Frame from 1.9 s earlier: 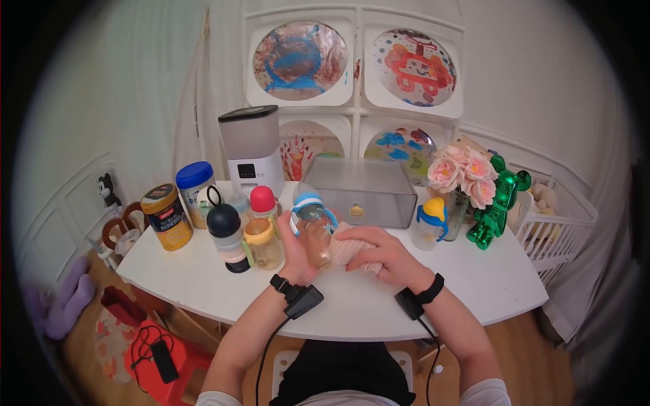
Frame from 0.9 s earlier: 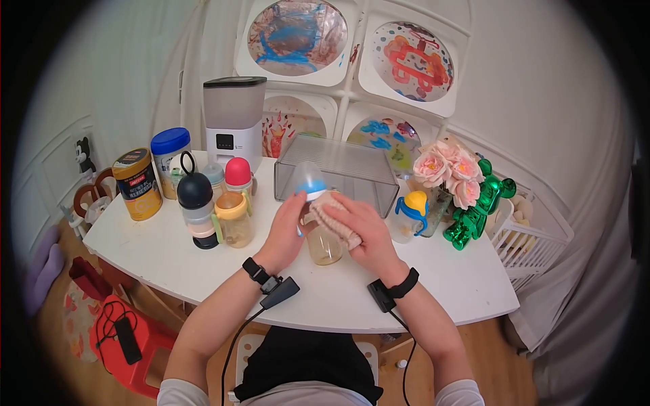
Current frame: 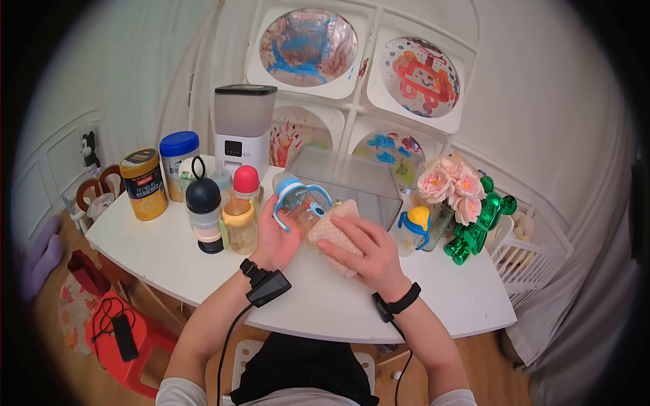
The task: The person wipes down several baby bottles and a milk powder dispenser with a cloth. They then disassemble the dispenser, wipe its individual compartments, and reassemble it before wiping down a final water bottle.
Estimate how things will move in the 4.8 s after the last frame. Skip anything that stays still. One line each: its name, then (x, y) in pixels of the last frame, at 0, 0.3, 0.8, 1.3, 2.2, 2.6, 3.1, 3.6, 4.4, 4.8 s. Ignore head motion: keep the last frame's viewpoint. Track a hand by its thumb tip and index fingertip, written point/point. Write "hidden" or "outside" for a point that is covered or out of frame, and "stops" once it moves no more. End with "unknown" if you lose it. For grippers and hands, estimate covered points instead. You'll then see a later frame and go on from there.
baby bottle with blue collar and white handles: (302, 208) (305, 205) (299, 209) (328, 233) (312, 222) (305, 210) (313, 214) (317, 217) (305, 215) (303, 214)
pink cloth: (336, 233) (334, 235) (351, 242) (391, 212) (345, 234) (331, 256) (331, 252) (337, 248) (339, 240) (322, 247)
left hand: (274, 193)/(295, 188) (279, 198)/(301, 194) (266, 185)/(291, 186) (326, 219)/(325, 202) (308, 207)/(302, 193) (283, 191)/(306, 194) (300, 198)/(333, 215) (302, 198)/(328, 209) (292, 198)/(302, 195) (285, 197)/(320, 215)
right hand: (343, 253)/(322, 242) (343, 258)/(319, 257) (353, 251)/(341, 237) (386, 218)/(391, 196) (349, 248)/(337, 224) (331, 265)/(322, 252) (330, 270)/(321, 257) (337, 267)/(326, 257) (345, 253)/(327, 225) (331, 272)/(303, 260)

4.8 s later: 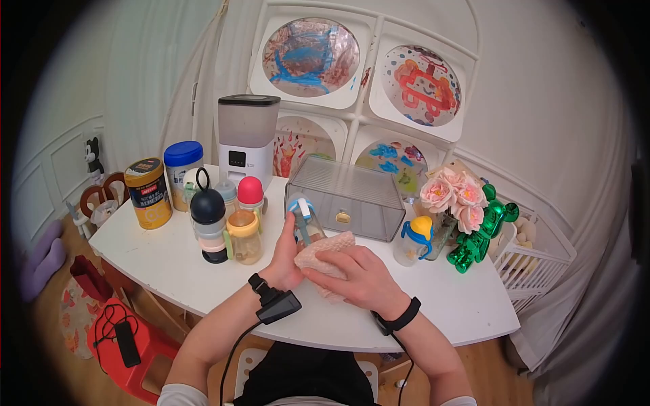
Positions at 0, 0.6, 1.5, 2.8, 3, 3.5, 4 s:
baby bottle with blue collar and white handles: (307, 225) (299, 230) (321, 242) (344, 232) (335, 229) (333, 245) (339, 237)
pink cloth: (325, 258) (328, 264) (365, 245) (378, 223) (373, 226) (365, 240) (374, 228)
left hand: (289, 209)/(324, 226) (280, 209)/(307, 222) (303, 217)/(339, 231) (345, 250)/(336, 213) (340, 246)/(327, 210) (341, 259)/(341, 224) (341, 254)/(336, 215)
right hand: (335, 283)/(306, 271) (338, 286)/(319, 278) (356, 256)/(356, 239) (373, 244)/(372, 208) (369, 248)/(373, 207) (370, 255)/(359, 232) (377, 245)/(372, 211)

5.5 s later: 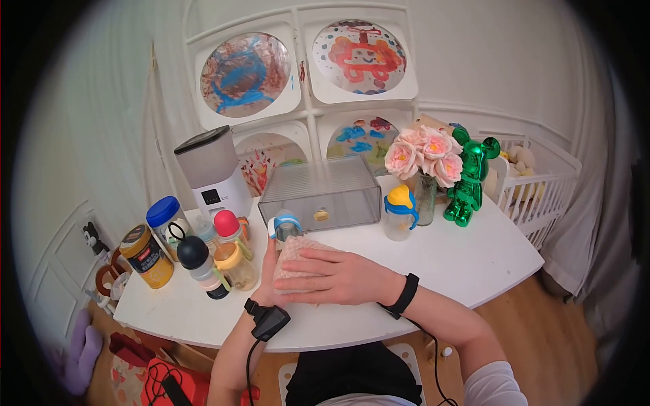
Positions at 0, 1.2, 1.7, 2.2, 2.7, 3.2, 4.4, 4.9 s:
baby bottle with blue collar and white handles: (288, 231) (289, 220) (307, 223) (306, 230) (304, 235) (308, 233) (346, 218) (366, 208)
pink cloth: (302, 262) (326, 284) (327, 290) (328, 296) (323, 298) (319, 297) (322, 298) (328, 298)
left hand: (266, 233)/(306, 237) (304, 221)/(268, 205) (323, 231)/(291, 211) (325, 239)/(293, 216) (319, 246)/(290, 224) (313, 243)/(297, 217) (328, 263)/(310, 220) (322, 311)/(336, 290)
right hand: (315, 294)/(287, 297) (329, 308)/(304, 280) unknown

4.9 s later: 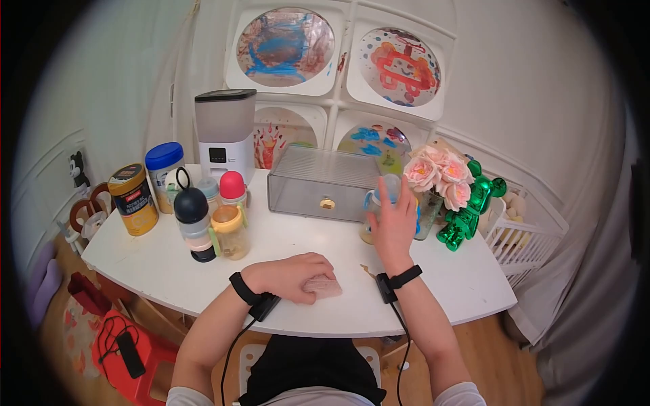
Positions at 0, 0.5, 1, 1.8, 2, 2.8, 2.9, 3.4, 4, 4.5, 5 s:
pink cloth: (322, 285) (307, 280) stops
baby bottle with yellow collar and green handles: (230, 231) (230, 231) (240, 231) (258, 231) (271, 229) (321, 216) (320, 217) (322, 211) (325, 211) (321, 220) (325, 210)
left hand: (313, 297)/(332, 279) (298, 256)/(309, 234) (249, 227)/(242, 202) (262, 232)/(252, 190) (280, 231)/(264, 190) (310, 198)/(311, 193) (308, 199)/(308, 191) (309, 198)/(311, 184) (327, 218)/(314, 186) (302, 198)/(318, 196) (303, 194)/(311, 187)
right hand: (376, 217)/(381, 179) (365, 215)/(363, 189) (352, 227)/(346, 210) (350, 232)/(342, 217) (348, 234)/(341, 218) (323, 248)/(337, 204) (323, 249)/(337, 204) (325, 246)/(344, 199) (324, 247)/(345, 193) (324, 252)/(335, 200) (331, 243)/(341, 198)

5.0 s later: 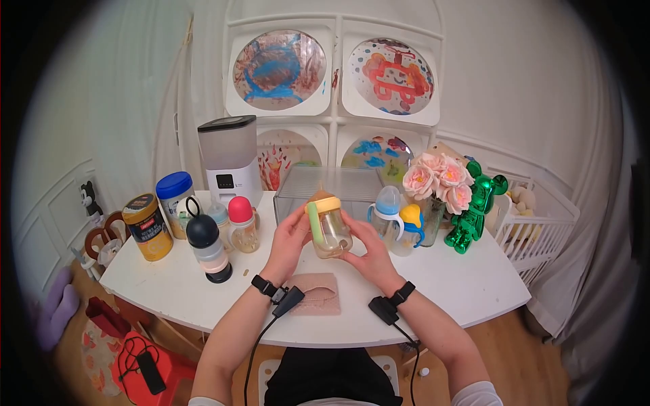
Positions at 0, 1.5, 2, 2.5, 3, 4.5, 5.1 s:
pink cloth: (315, 294) (315, 294) (315, 294) (315, 294) (315, 294) (325, 268) (328, 239)
baby bottle with yellow collar and green handles: (328, 226) (324, 231) (326, 248) (336, 232) (329, 235) (301, 226) (316, 239)
left hand: (305, 213)/(314, 205) (297, 214)/(317, 214) (300, 217)/(330, 219) (333, 240)/(330, 221) (326, 235)/(330, 220) (290, 212)/(299, 212) (309, 221)/(310, 217)
right hand: (336, 257)/(342, 214) (332, 262)/(356, 203) (327, 282)/(341, 213) (332, 262)/(351, 206) (333, 265)/(340, 216) (333, 276)/(320, 253) (337, 254)/(325, 229)

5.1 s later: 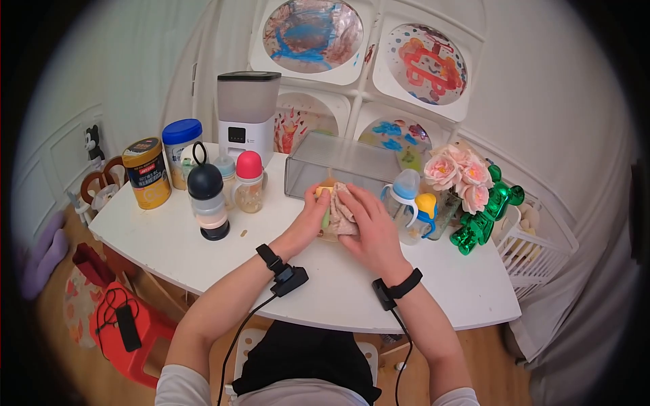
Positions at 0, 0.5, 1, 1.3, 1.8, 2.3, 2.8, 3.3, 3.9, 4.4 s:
pink cloth: (342, 211) (345, 210) (356, 207) (350, 208) (332, 217) (349, 206) (360, 202) (340, 218) (343, 223) (368, 213)
baby bottle with yellow collar and green handles: (326, 209) (333, 223) (328, 215) (327, 214) (319, 202) (330, 202) (336, 215) (328, 199) (309, 191) (325, 201)
left hand: (323, 189)/(323, 185) (330, 197)/(325, 204) (323, 190)/(314, 193) (323, 190)/(318, 196) (299, 180)/(326, 194) (312, 185)/(333, 190) (330, 197)/(335, 189) (312, 182)/(325, 185) (276, 173)/(314, 174) (312, 182)/(319, 174)
right hand: (348, 229)/(342, 199) (349, 226)/(341, 212) (340, 233)/(333, 220) (341, 236)/(332, 223) (333, 254)/(322, 245) (344, 238)/(333, 229) (366, 220)/(356, 199) (346, 242)/(326, 226) (345, 248)/(330, 241) (374, 225)/(364, 211)

